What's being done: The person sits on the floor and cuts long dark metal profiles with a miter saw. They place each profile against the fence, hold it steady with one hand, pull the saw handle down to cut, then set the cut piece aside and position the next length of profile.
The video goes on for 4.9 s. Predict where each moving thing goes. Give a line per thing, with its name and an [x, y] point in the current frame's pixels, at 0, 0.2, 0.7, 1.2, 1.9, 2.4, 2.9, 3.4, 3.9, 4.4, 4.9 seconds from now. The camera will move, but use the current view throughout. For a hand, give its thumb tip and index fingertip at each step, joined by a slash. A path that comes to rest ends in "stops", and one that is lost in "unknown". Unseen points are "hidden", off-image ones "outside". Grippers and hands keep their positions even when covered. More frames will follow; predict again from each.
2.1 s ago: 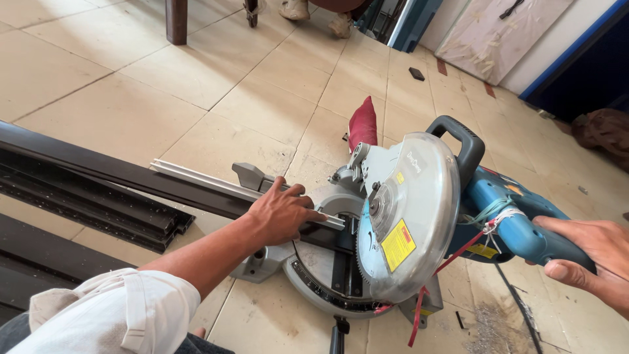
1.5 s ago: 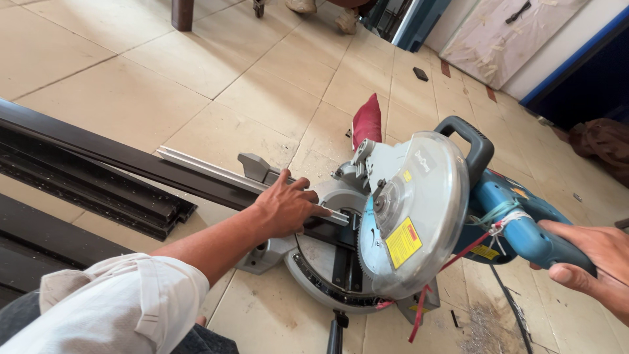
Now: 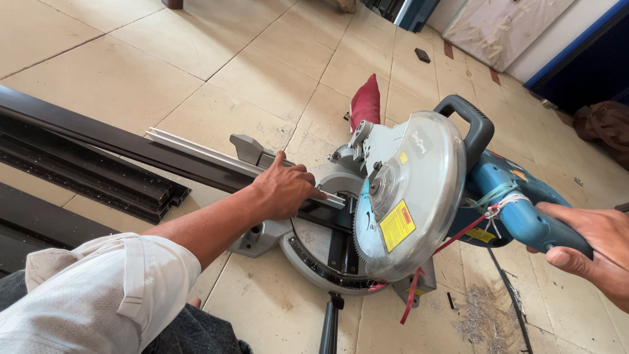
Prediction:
blue and silver miter saw head: [449, 192] [449, 192] [450, 194] [451, 193] [455, 192] [453, 196] [455, 197] [486, 161] [486, 163] [463, 189] [458, 198]
long dark metal profile: [167, 159] [167, 159] [166, 161] [165, 160] [162, 161] [162, 162] [160, 162] [159, 162] stops
left hand: [292, 196]/[326, 197] [291, 197]/[325, 198] [291, 199]/[326, 199] [295, 211]/[326, 199] [296, 219]/[326, 201] [293, 212]/[326, 202] [294, 215]/[323, 202] [295, 217]/[324, 202] [294, 216]/[324, 200] [291, 214]/[323, 203] [289, 213]/[323, 203]
right hand: [519, 249]/[520, 233] [519, 248]/[519, 234] [517, 256]/[519, 237] [514, 257]/[512, 231] [509, 257]/[503, 219] [518, 262]/[521, 237] [515, 267]/[511, 239] [502, 165]/[493, 164] [511, 166]/[524, 179] [515, 234]/[514, 206] [517, 250]/[532, 240]

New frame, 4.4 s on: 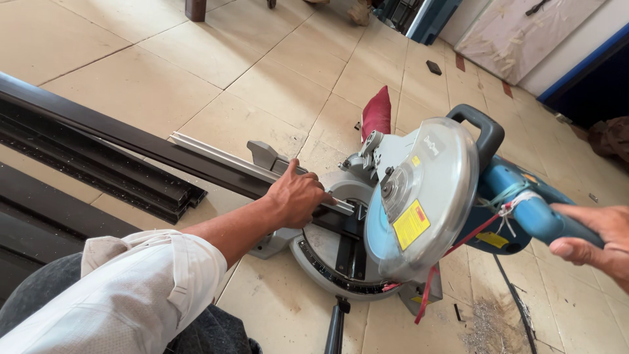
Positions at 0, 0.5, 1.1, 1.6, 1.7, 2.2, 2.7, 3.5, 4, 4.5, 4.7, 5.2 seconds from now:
blue and silver miter saw head: [463, 195] [459, 203] [456, 205] [456, 207] [456, 208] [450, 211] [447, 215] [445, 218] [445, 218] [468, 192] [481, 173] [509, 142]
right hand: [508, 238]/[511, 213] [511, 253]/[527, 245] [513, 261]/[528, 250] [515, 262]/[532, 257] [515, 264]/[535, 259] [515, 277]/[530, 265] [506, 283]/[521, 267] [501, 286]/[519, 275] [503, 287]/[520, 275] [540, 242]/[531, 227] [567, 189]/[540, 177] outside

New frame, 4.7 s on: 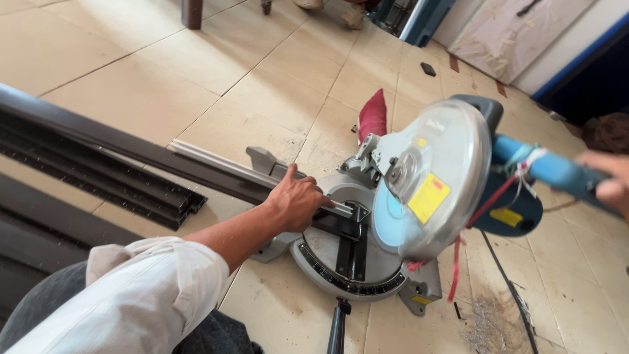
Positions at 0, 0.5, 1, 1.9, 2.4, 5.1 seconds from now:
blue and silver miter saw head: [476, 171] [497, 142] [504, 126] stops
long dark metal profile: [177, 165] [180, 160] [191, 157] [195, 164] [172, 165] [108, 113]
short silver aluminum strip: [259, 178] [264, 176] [276, 178] [279, 192] [280, 185] [286, 191]
left hand: [302, 213]/[331, 205] [308, 219]/[336, 202] [316, 226]/[343, 205] [335, 232]/[336, 218] [334, 203]/[337, 195] [236, 178]/[235, 162]
right hand: [556, 185]/[532, 173] outside/[626, 98] outside [355, 274]/[360, 264] [324, 265]/[312, 268] unknown

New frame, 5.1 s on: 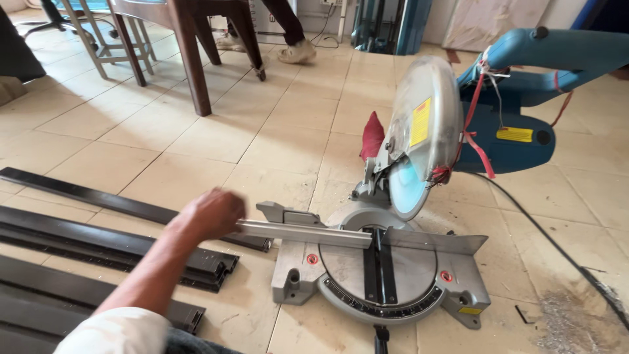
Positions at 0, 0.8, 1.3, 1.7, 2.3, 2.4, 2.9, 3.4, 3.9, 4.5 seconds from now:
long dark metal profile: [108, 240] [108, 240] [111, 244] [131, 263] [176, 284] [186, 281] [195, 286] [215, 275] [211, 282] [209, 248]
left hand: [243, 233]/[241, 220] [215, 293]/[228, 250] [190, 290]/[211, 264] [220, 300]/[233, 276] [334, 340]/[344, 302] [335, 336]/[344, 298] [326, 337]/[333, 308] [289, 309]/[306, 265] [286, 310]/[299, 281] [279, 284]/[295, 248]

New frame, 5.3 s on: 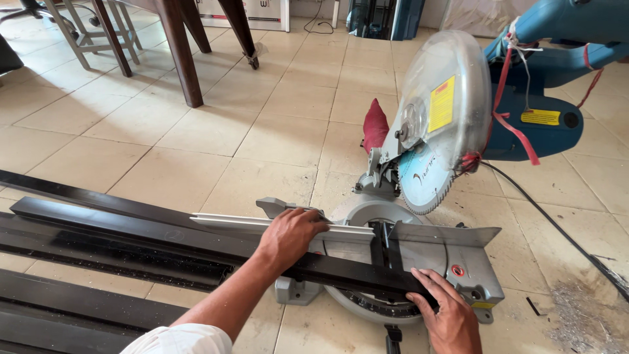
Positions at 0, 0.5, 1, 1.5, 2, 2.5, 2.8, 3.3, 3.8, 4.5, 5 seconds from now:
blue and silver miter saw head: [489, 103] [489, 103] [489, 103] [489, 103] [489, 103] [489, 103] [489, 103] [491, 121] [476, 190] [478, 196] [482, 191]
long dark metal profile: [216, 244] [212, 236] [221, 233] [230, 235] [222, 233] [216, 234] [218, 234] [223, 235] [208, 236] [212, 237] [207, 238]
left hand: [310, 231]/[328, 227] [342, 278]/[349, 256] [334, 252]/[350, 227] [338, 255]/[354, 225] [336, 254]/[350, 227] [330, 253]/[345, 227] [330, 253]/[343, 228] [330, 252]/[345, 226] [325, 250]/[343, 230] [322, 243]/[343, 232] [331, 257]/[342, 234]
right hand: [411, 295]/[416, 268] [408, 287]/[414, 261] [400, 261]/[405, 239] [398, 258]/[405, 235] [376, 255]/[385, 235] [393, 266]/[407, 235] [544, 158]/[553, 153] [592, 17]/[584, 50] [575, 227]/[563, 193] [570, 241]/[569, 203] [594, 229]/[578, 195]

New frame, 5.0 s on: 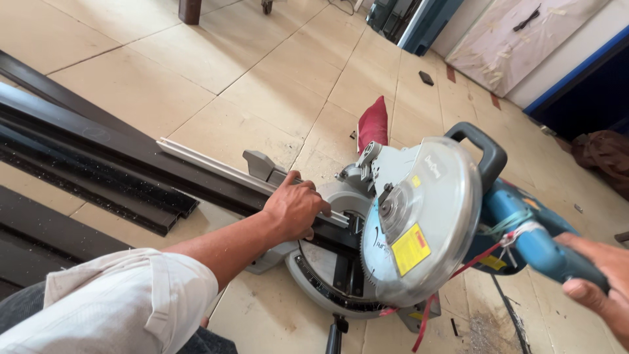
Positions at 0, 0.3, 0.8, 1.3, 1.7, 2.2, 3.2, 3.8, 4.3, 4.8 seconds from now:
blue and silver miter saw head: [465, 219] [466, 219] [462, 224] [468, 213] [467, 216] [472, 210] [461, 224] [457, 226] [455, 228] [461, 223]
right hand: [563, 285]/[548, 251] [560, 279]/[554, 257] [550, 290]/[549, 253] [565, 279]/[561, 259] [560, 282]/[558, 263] [564, 259]/[560, 241] [539, 286]/[552, 278] [533, 289]/[548, 282] [528, 295]/[543, 286] [542, 290]/[546, 270]

